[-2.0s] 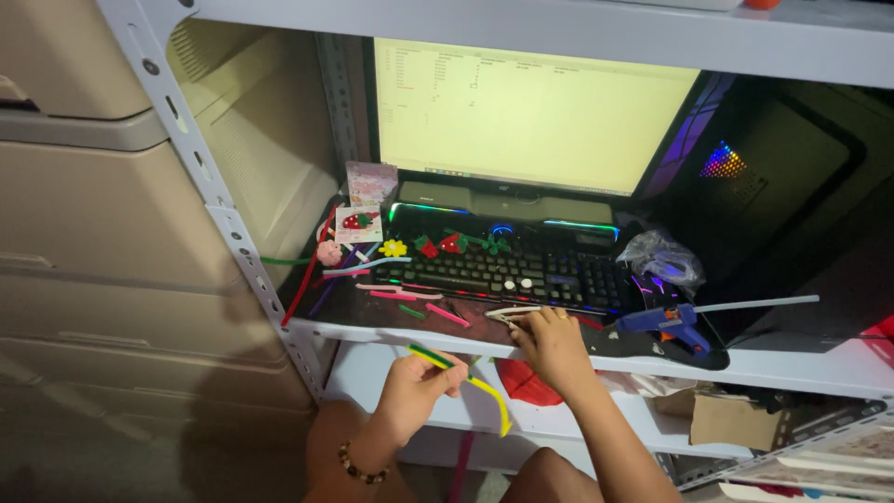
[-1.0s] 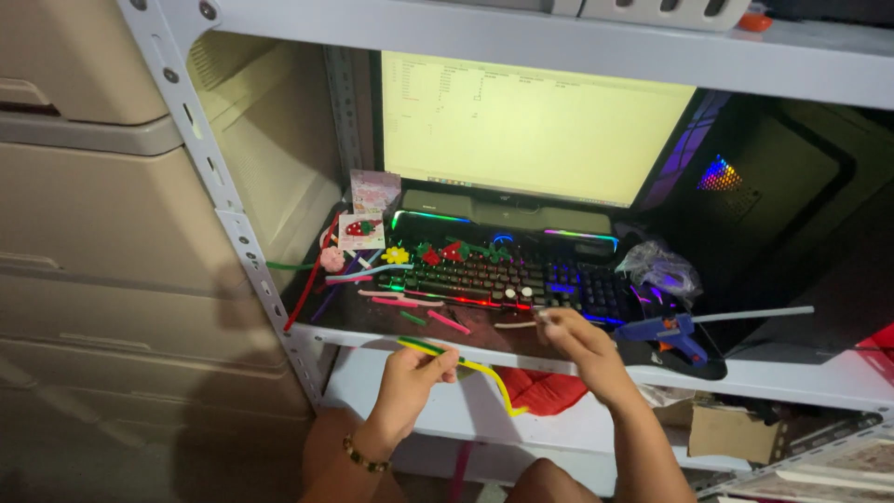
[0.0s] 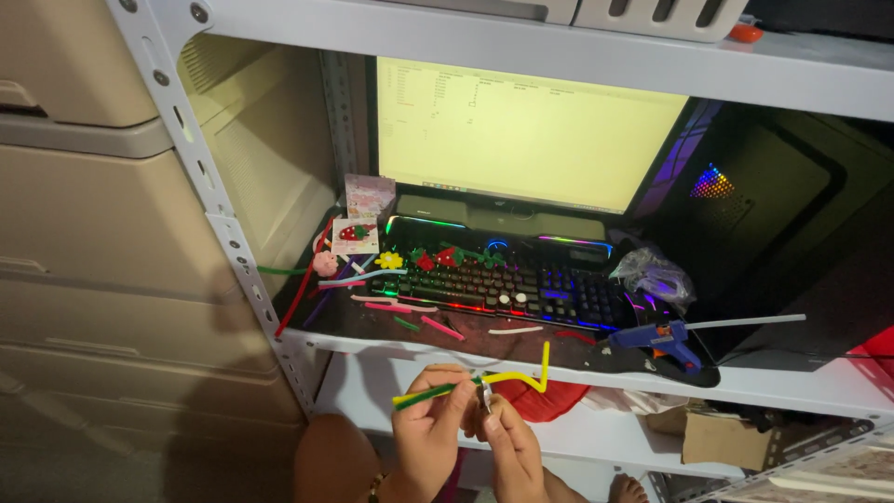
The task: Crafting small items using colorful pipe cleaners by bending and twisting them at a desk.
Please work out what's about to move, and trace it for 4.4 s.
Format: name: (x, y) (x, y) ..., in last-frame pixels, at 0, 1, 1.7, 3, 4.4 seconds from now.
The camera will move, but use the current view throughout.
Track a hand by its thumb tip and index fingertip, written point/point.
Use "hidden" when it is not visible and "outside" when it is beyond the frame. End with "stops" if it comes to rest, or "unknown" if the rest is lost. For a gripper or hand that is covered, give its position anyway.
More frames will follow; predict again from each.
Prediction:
small cutting pliers with pale handles: (486, 400) (484, 401) (507, 339) (505, 320) (511, 316)
green and yellow pipe cleaner bunch: (430, 393) (431, 394) (461, 332) (463, 309) (462, 313)
long yellow pipe cleaner: (531, 381) (521, 376) (551, 324) (540, 309) (551, 303)
left hand: (466, 392)/(466, 385) (470, 395)/(466, 387) (492, 328)/(492, 323) (490, 307)/(489, 305) (493, 309)/(489, 304)
right hand: (492, 422)/(473, 422) (491, 422)/(476, 434) (509, 351)/(501, 359) (501, 331)/(500, 333) (516, 332)/(506, 315)

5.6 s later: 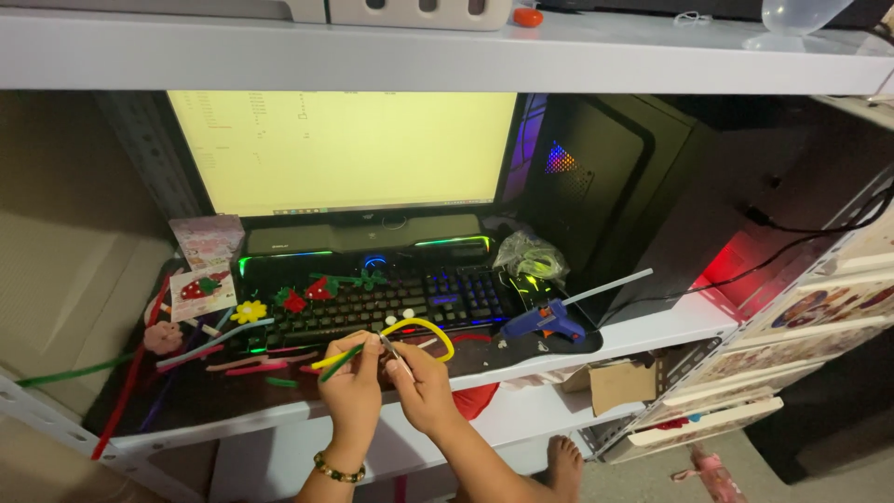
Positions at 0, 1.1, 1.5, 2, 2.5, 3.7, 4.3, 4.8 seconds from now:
small cutting pliers with pale handles: (394, 354) (393, 351) (398, 351) (398, 353) (397, 349) (397, 350) (397, 364) (390, 380)
green and yellow pipe cleaner bunch: (341, 359) (343, 357) (341, 354) (344, 357) (346, 355) (345, 353) (351, 373) (342, 386)
long yellow pipe cleaner: (432, 327) (437, 321) (439, 315) (439, 315) (440, 317) (441, 316) (448, 330) (452, 352)
left hand: (375, 345)/(371, 341) (376, 344)/(371, 339) (375, 342)/(371, 335) (377, 332)/(374, 336) (380, 332)/(377, 338) (381, 341)/(377, 337) (387, 359)/(384, 355) (377, 371)/(373, 367)
right hand: (393, 367)/(385, 350) (392, 365)/(383, 353) (394, 361)/(394, 353) (390, 359)/(394, 368) (392, 356)/(399, 378) (398, 364)/(400, 377) (410, 365)/(396, 387) (401, 378)/(387, 406)

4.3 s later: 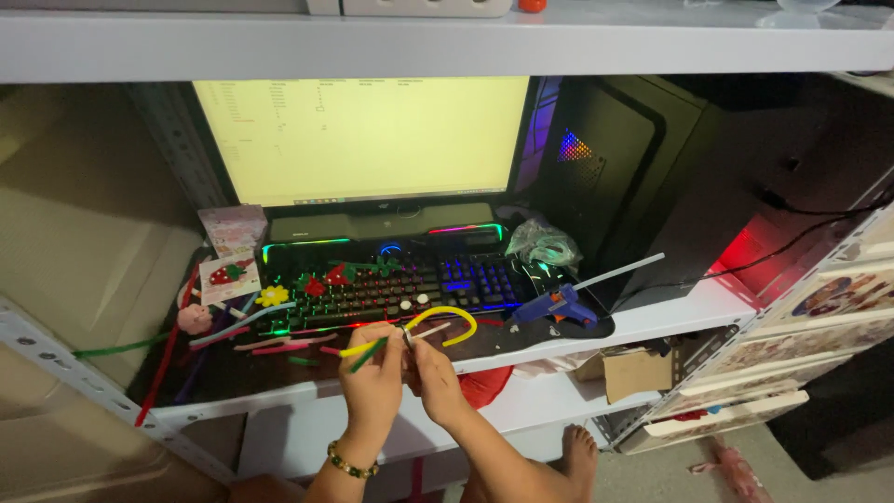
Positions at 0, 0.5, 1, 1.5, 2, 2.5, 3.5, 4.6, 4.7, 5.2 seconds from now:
small cutting pliers with pale handles: (409, 345) (404, 359) (398, 357) (398, 359) (388, 344) (323, 339) (257, 351) (224, 334) (222, 335) (236, 349)
green and yellow pipe cleaner bunch: (366, 351) (358, 363) (346, 364) (343, 365) (333, 352) (257, 359) (185, 389) (177, 433) (182, 430) (184, 422)
long yellow pipe cleaner: (458, 312) (463, 331) (454, 327) (442, 325) (439, 309) (363, 281) (290, 311) (208, 313) (212, 312) (223, 331)
left hand: (400, 338)/(397, 334) (391, 349)/(387, 345) (378, 351)/(375, 349) (378, 352)/(374, 349) (364, 338)/(362, 336) (293, 336)/(295, 334) (218, 357)/(220, 354) (212, 410)/(217, 403) (216, 407)/(222, 401) (222, 404)/(225, 395)
right hand: (422, 345)/(408, 367) (414, 358)/(400, 385) (399, 371)/(402, 384) (415, 355)/(396, 387) (392, 345)/(394, 370) (321, 340)/(340, 357) (253, 343)/(271, 375) (226, 349)/(242, 333) (223, 346)/(244, 334) (229, 360)/(243, 347)

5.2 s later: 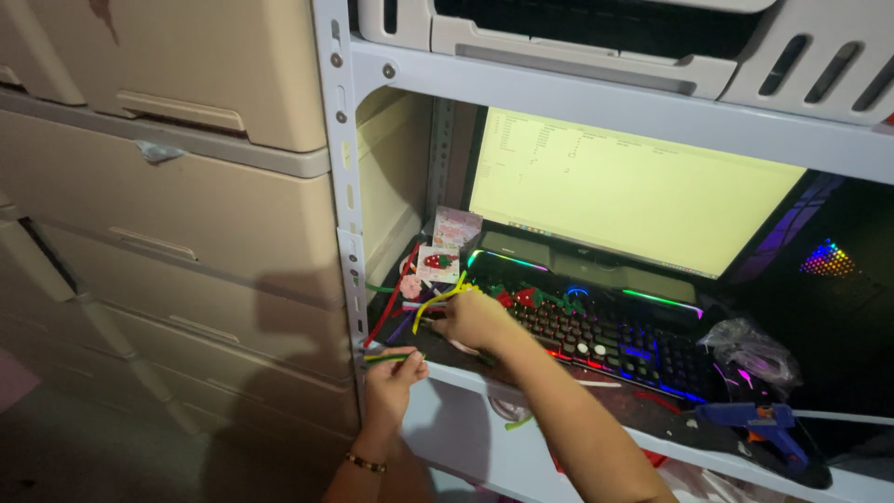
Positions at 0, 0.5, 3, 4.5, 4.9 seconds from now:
small cutting pliers with pale handles: (436, 319) hidden (433, 337) stops
green and yellow pipe cleaner bunch: (387, 358) (401, 340) (564, 369) (571, 366) (572, 366)
left hand: (416, 357)/(418, 351) (419, 353)/(423, 364) (413, 301)/(416, 293) (406, 292)/(413, 284) (412, 285)/(413, 285)
right hand: (436, 325)/(445, 319) (426, 348)/(428, 340) (563, 372)/(556, 373) (573, 368)/(564, 367) (574, 367)/(568, 369)

